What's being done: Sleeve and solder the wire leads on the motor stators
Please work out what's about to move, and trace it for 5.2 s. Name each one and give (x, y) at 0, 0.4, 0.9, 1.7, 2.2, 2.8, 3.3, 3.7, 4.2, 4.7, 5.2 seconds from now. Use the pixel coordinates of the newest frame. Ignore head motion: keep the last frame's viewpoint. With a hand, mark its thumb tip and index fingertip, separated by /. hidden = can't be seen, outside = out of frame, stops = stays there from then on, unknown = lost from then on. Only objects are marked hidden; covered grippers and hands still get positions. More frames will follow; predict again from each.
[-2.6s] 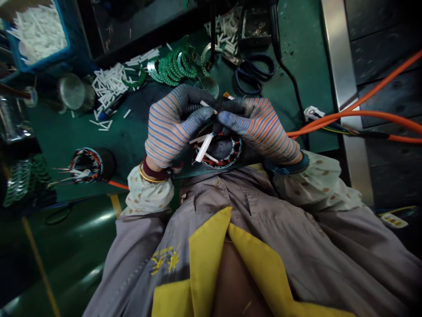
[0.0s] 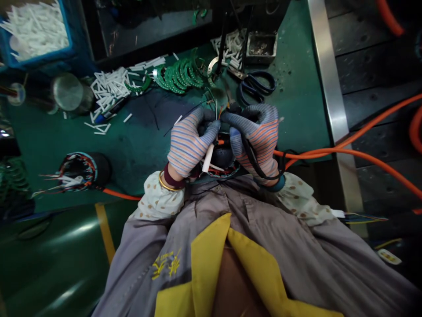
black soldering iron: (244, 137) (256, 160) (254, 159) (247, 131) (251, 141) (255, 153) (254, 153) (253, 154) (241, 121) (256, 143) (258, 136)
left hand: (221, 118)/(216, 124) (219, 118)/(213, 113) (218, 122)/(209, 117) (216, 117)/(210, 119) (213, 110)/(207, 117) (213, 114)/(208, 119) (214, 106)/(207, 113) (211, 113)/(207, 116) (211, 109)/(209, 115) (210, 108)/(209, 111) (208, 113)/(205, 112)
right hand: (226, 126)/(223, 114) (232, 154)/(232, 150) (227, 159)/(228, 157) (225, 124)/(218, 111) unknown

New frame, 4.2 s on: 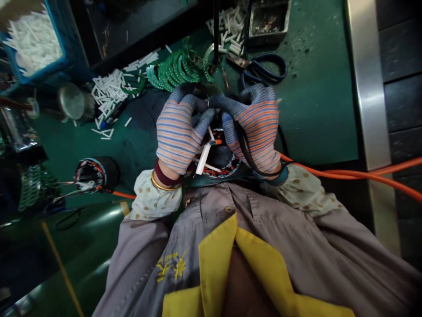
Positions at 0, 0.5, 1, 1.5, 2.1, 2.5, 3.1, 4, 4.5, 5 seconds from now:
black soldering iron: (238, 126) (258, 150) (254, 156) (255, 152) (254, 153) (255, 150) (253, 148) (252, 145) (254, 143) (257, 145)
curved green circuit board: (207, 100) (210, 102) (209, 106) (209, 108) (209, 109) (207, 111) (206, 112) (204, 114) stops
left hand: (208, 109)/(206, 116) (206, 107)/(206, 112) (206, 112)/(203, 111) (203, 109)/(202, 114) (201, 112)/(200, 109) (203, 104)/(201, 110) (201, 112)/(196, 109) (199, 108)/(198, 108) (201, 104)/(197, 110) (206, 102)/(200, 108)
right hand: (221, 120)/(213, 100) (224, 146)/(225, 136) (241, 164)/(229, 148) (240, 156)/(227, 147) (242, 157)/(228, 145) (243, 151)/(227, 142) (238, 152)/(226, 143) (241, 147)/(230, 142) (245, 147)/(231, 143) (252, 148)/(235, 145)

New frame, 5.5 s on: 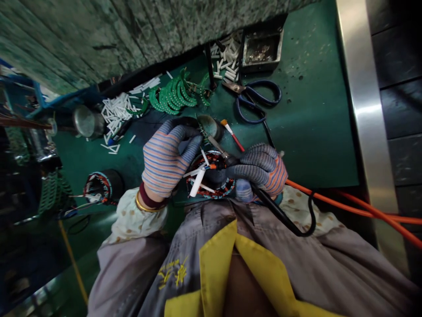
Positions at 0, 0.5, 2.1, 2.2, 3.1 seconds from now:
motor stator with orange cable: (211, 175) (211, 175) (211, 175) (211, 175) (229, 173)
black soldering iron: (245, 178) (249, 177) (270, 52) stops
blue-handled scissors: (249, 96) (249, 96) (258, 125) stops
blue marker pen: (119, 134) (119, 134) hidden hidden (172, 168)
short white insulating sleeve: (204, 157) (204, 157) (204, 157) (204, 157) (244, 154)
curved green circuit board: (201, 132) (204, 133) (234, 123) (234, 123) (224, 117)
left hand: (201, 136)/(199, 138) (200, 134)/(196, 135) (137, 124)/(128, 114) (131, 124)/(125, 127) (173, 166)/(179, 148)
right hand: (236, 183)/(223, 174) (237, 182)/(224, 171) (255, 143)/(254, 120) unknown

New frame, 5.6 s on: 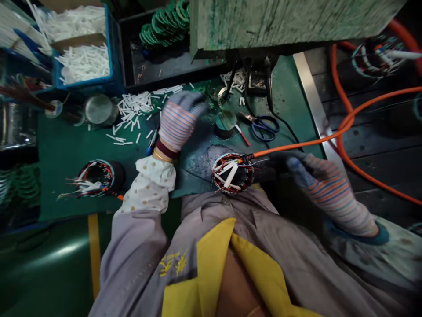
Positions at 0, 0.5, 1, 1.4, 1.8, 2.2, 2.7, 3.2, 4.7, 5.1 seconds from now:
motor stator with orange cable: (232, 173) (229, 173) (231, 169) (230, 168) (230, 165) (230, 164) (230, 163) (232, 164) (231, 168) (229, 168)
short white insulating sleeve: hidden hidden hidden hidden (212, 126) (219, 121) (222, 126) (227, 128) (232, 136) hidden
left hand: (198, 110)/(205, 108) (229, 142)/(227, 133) (242, 167)/(220, 166) (236, 143)/(227, 148) (224, 115)/(218, 120) (229, 121)/(218, 117) (232, 123)/(218, 122) (241, 128)/(223, 128) (246, 140)/(228, 143) (239, 148)/(225, 143)
right hand: (279, 160)/(272, 165) (267, 155)/(263, 153) (269, 165)/(261, 163) (250, 161)/(235, 152) (228, 129)/(227, 142) (227, 130)/(226, 141) (227, 130)/(224, 141) (233, 135)/(230, 148) (239, 142)/(235, 146) (232, 133)/(234, 128)

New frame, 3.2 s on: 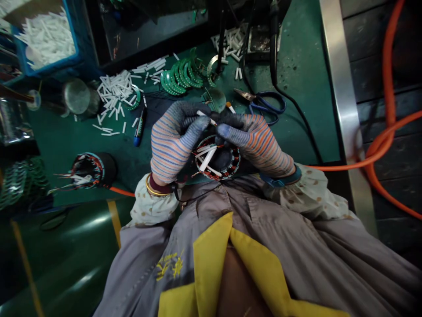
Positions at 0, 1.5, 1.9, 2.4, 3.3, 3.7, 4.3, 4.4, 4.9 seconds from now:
black soldering iron: (274, 40) (274, 40) (274, 40) (274, 40) (245, 141) (255, 163) (252, 163) stops
small red-handled brush: (231, 107) (231, 107) (237, 111) (239, 113) (241, 116) stops
short white insulating sleeve: (206, 117) (217, 125) hidden hidden (218, 140) hidden hidden hidden hidden
left hand: (218, 117)/(205, 115) (231, 130)/(215, 132) (228, 138)/(214, 131) (223, 137)/(217, 125) (227, 116)/(217, 124) (212, 126)/(209, 123) stops
right hand: (209, 127)/(216, 139) (224, 133)/(225, 135) (225, 118)/(228, 111) (240, 119)/(242, 111) (228, 125)/(222, 111) (240, 161)/(232, 152) (235, 155)/(231, 154) (234, 155)/(231, 155) (237, 163)/(231, 153)

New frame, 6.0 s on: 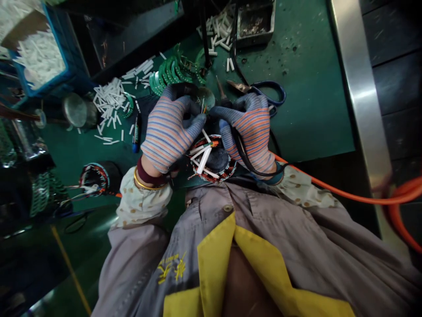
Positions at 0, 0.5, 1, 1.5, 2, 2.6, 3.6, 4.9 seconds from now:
black soldering iron: (235, 132) (246, 161) (250, 156) (232, 131) (233, 128) (249, 157) hidden (246, 142)
left hand: (207, 119)/(196, 120) (207, 121)/(194, 122) (202, 120)/(195, 121) (205, 120)/(195, 120) (204, 115)/(197, 118) (201, 116)/(196, 118) (204, 108)/(195, 115) (202, 110)/(193, 118)
right hand: (218, 126)/(212, 112) (231, 164)/(221, 152) (236, 153)/(225, 141) (216, 124)/(209, 112) (219, 123)/(211, 113) (226, 160)/(221, 149) unknown

